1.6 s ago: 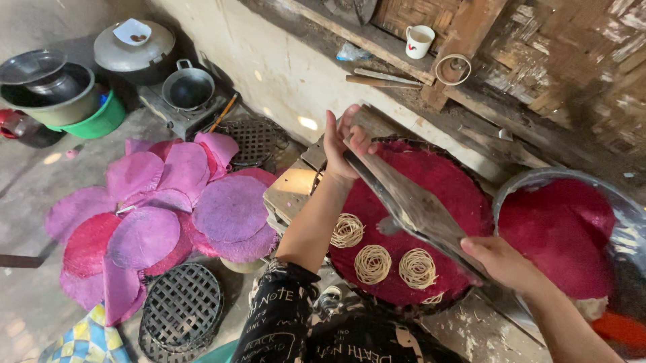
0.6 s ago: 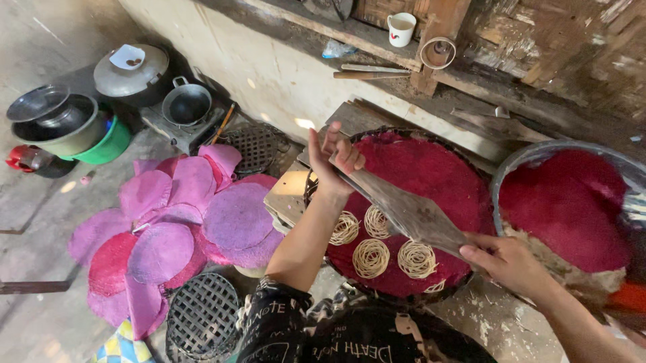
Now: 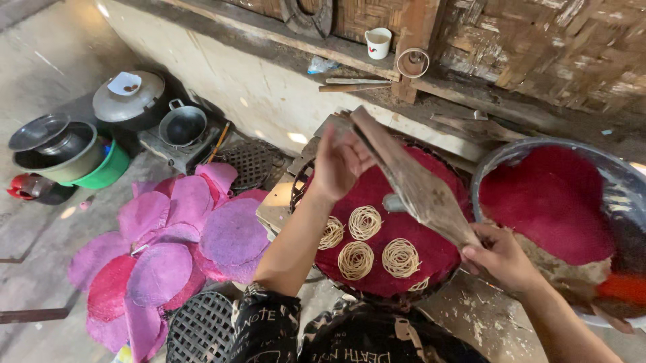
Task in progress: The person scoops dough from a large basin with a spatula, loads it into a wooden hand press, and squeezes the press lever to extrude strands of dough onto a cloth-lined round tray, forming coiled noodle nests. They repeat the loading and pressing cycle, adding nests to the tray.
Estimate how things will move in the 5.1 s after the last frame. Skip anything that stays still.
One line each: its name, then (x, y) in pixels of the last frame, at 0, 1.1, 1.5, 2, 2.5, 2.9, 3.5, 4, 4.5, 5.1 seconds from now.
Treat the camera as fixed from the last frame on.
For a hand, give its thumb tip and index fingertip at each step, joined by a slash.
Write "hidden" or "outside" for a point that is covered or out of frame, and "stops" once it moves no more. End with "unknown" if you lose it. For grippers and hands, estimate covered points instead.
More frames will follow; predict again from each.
wooden press half with metal barrel: (402, 203) (482, 223) (492, 173) (443, 171) (396, 172) (389, 169) (375, 181) (374, 204) (527, 244) (513, 210)
wooden press half with white plunger: (426, 194) outside (644, 237) (564, 209) (523, 221) (525, 234) (503, 231) (485, 249) (540, 286) (487, 260)
wooden spatula: hidden (617, 302) (571, 284) (544, 273) (514, 251) (490, 233) (518, 255) (585, 301) outside outside
left hand: (335, 132)/(378, 125) (491, 247)/(521, 221) (523, 196)/(536, 161) (479, 195)/(482, 164) (420, 199)/(424, 164) (404, 197)/(413, 162) (397, 208)/(400, 175) (418, 200)/(430, 189) (526, 259)/(532, 232) (512, 224)/(513, 204)
right hand: (463, 250)/(457, 243) outside outside (578, 298)/(579, 301) (488, 229)/(494, 230) (520, 265)/(523, 267) (507, 266)/(509, 257) (614, 327)/(608, 322) outside outside

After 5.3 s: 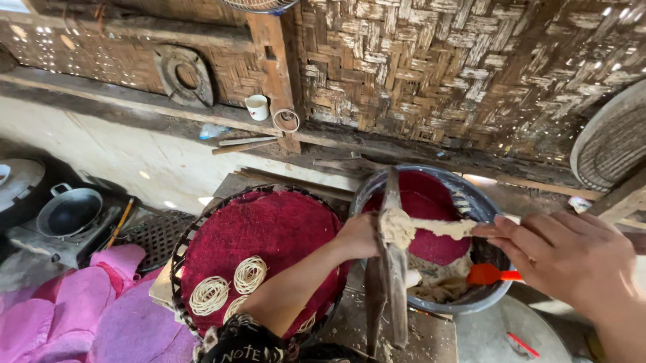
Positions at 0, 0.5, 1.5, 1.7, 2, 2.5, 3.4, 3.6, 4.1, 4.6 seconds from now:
wooden press half with metal barrel: (394, 237) (386, 239) (419, 240) (410, 239) (391, 230) (391, 224) (386, 217) (391, 228) (297, 181) (273, 253)
wooden press half with white plunger: (376, 284) (368, 283) (391, 280) (387, 282) (380, 278) (397, 264) (381, 273) (398, 283) (358, 248) (381, 239)
wooden spatula: (485, 231) (483, 245) (508, 230) (501, 231) (506, 251) (450, 263) (441, 271) (454, 234) (462, 279) hidden
left hand: (388, 247)/(385, 230) (381, 249)/(374, 233) (416, 247)/(411, 230) (404, 251)/(399, 227) (385, 239)/(383, 219) (391, 229)/(388, 211) (388, 229)/(380, 217) (391, 234)/(391, 214) (307, 201)/(319, 184) (282, 281)/(292, 232)
right hand: (514, 242)/(520, 226) (474, 255)/(450, 234) (479, 233)/(495, 241) (444, 238)/(446, 230) (486, 252)/(488, 243) (467, 279)/(465, 269) (440, 276)/(444, 267) (461, 250)/(464, 247) (456, 274)/(463, 252) (396, 269)/(366, 220)

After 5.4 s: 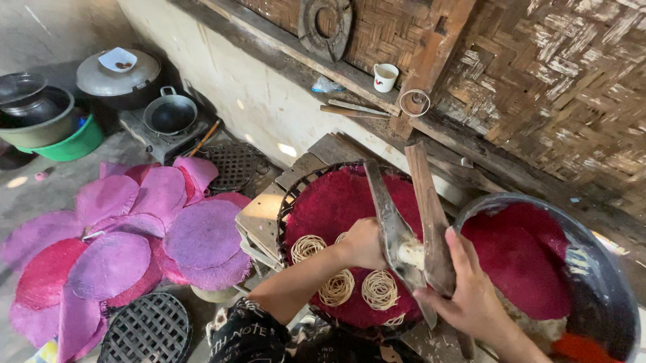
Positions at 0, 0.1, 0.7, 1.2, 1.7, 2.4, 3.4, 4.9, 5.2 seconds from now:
wooden press half with metal barrel: (398, 247) (399, 238) (430, 250) (418, 245) (411, 233) (420, 247) (439, 281) (439, 243) (435, 239)
wooden press half with white plunger: (436, 247) (439, 240) (483, 238) (450, 234) (446, 231) (450, 248) (472, 285) (465, 235) (459, 228)
left hand: (395, 263)/(403, 240) (397, 253)/(409, 228) (416, 170)/(433, 122) (358, 142)/(377, 149) (348, 132)/(368, 143) (372, 141)/(394, 149) (384, 160)/(415, 162) (379, 131)/(410, 129) (369, 120)/(403, 116)
right hand: (424, 292)/(458, 232) (446, 295)/(459, 231) (524, 287)/(462, 276) (496, 287)/(474, 288) (488, 293)/(478, 278) (483, 301)/(469, 292) (507, 353)/(502, 341) (496, 259)/(492, 274) (491, 271)/(489, 288)

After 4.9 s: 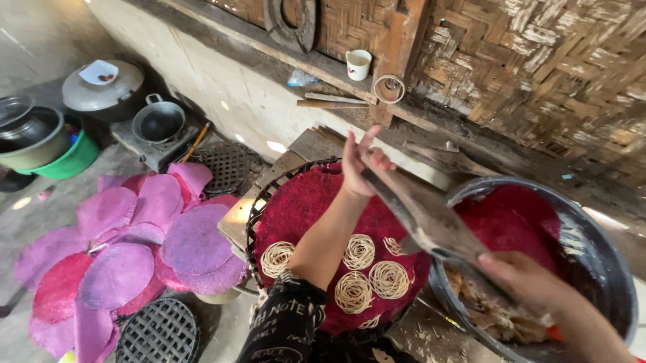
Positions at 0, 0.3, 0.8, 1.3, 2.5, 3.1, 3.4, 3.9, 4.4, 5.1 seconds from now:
wooden press half with metal barrel: (418, 237) (410, 235) (395, 239) (421, 245) (505, 243) (469, 257) (429, 266) (422, 272) (432, 267) (409, 273)
wooden press half with white plunger: (444, 227) (434, 222) (414, 227) (446, 238) (535, 236) (500, 256) (454, 259) (448, 262) (460, 266) (432, 269)
round woven tray lined with red cloth: (339, 247) (339, 247) (339, 247) (339, 247) (350, 232) (345, 245) (340, 252) stops
left hand: (346, 126)/(379, 120) (332, 117)/(366, 108) (315, 129)/(347, 125) (356, 134)/(388, 129) (276, 287)/(276, 271) (269, 205)/(274, 196) (311, 145)/(340, 143) (360, 145)/(406, 140) (365, 153)/(406, 149) (333, 144)/(375, 150)
right hand: (480, 249)/(478, 264) (472, 264)/(474, 280) (447, 263)/(446, 274) (485, 283)/(476, 284) (542, 311)/(517, 303) (525, 328)/(496, 314) (499, 316)/(467, 322) (490, 300)/(477, 324) (500, 311)/(500, 324) (469, 313)/(473, 308)

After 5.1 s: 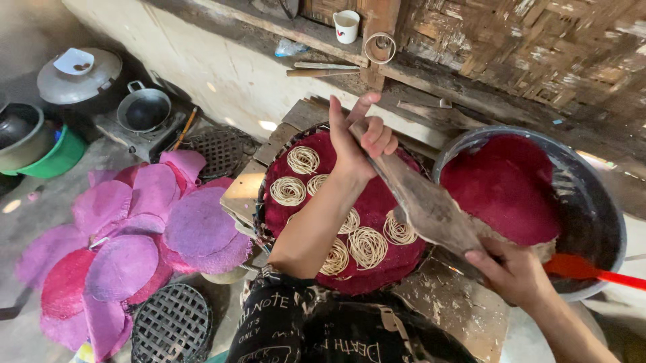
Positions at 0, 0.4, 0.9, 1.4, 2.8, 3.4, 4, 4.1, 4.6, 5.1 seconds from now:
wooden press half with metal barrel: (414, 220) (421, 236) (435, 237) (480, 219) (390, 170) (369, 203) (362, 218) (366, 219) (393, 211) (483, 225)
wooden press half with white plunger: (436, 214) (441, 231) (454, 225) (517, 176) (517, 217) (446, 236) (444, 240) (443, 242) (447, 240) (500, 255)
wooden spatula: hidden (521, 265) (521, 265) (521, 265) (521, 265) (536, 268) (476, 240) (476, 240) (526, 273) (610, 261)
left hand: (331, 100)/(374, 100) (360, 130)/(396, 138) (374, 118)/(420, 117) (476, 197)/(472, 189) (425, 194)/(426, 167) (400, 231)/(412, 203) (394, 241)/(399, 207) (396, 241)/(404, 212) (406, 210)/(417, 192) (484, 233)/(493, 211)
right hand: (472, 253)/(476, 250) (472, 272)/(475, 279) (484, 274)/(478, 265) (541, 201)/(552, 192) (459, 268)/(459, 259) (548, 273)/(562, 289) (467, 246)/(468, 248) (465, 250)/(465, 249) (537, 281)/(524, 274) outside/(632, 262)

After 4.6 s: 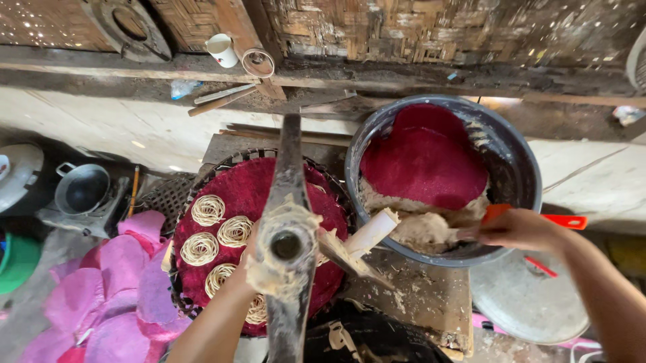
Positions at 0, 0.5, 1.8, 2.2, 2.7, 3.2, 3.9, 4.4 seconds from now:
wooden press half with metal barrel: (286, 245) (401, 211) (408, 199) (379, 187) (400, 199) (389, 192) (419, 187) (397, 178)
wooden press half with white plunger: (348, 254) (425, 236) (387, 251) (396, 246) (408, 238) stops
wooden spatula: (469, 234) (529, 202) (497, 192) (506, 165) (498, 185) (504, 203) (478, 193) (473, 173)
left hand: (296, 241)/(308, 214) (403, 220)/(405, 195) (399, 207)/(397, 186) (388, 189)/(388, 167) (397, 206)/(397, 183) (380, 199)/(377, 180) (411, 183)/(404, 162) (398, 184)/(396, 160)
right hand: (480, 239)/(470, 234) (564, 220)/(548, 198) (473, 209)/(449, 196) (508, 176)/(524, 162) (515, 195)/(525, 181) (490, 217)/(468, 196) (473, 197)/(485, 187) (477, 185)/(482, 173)

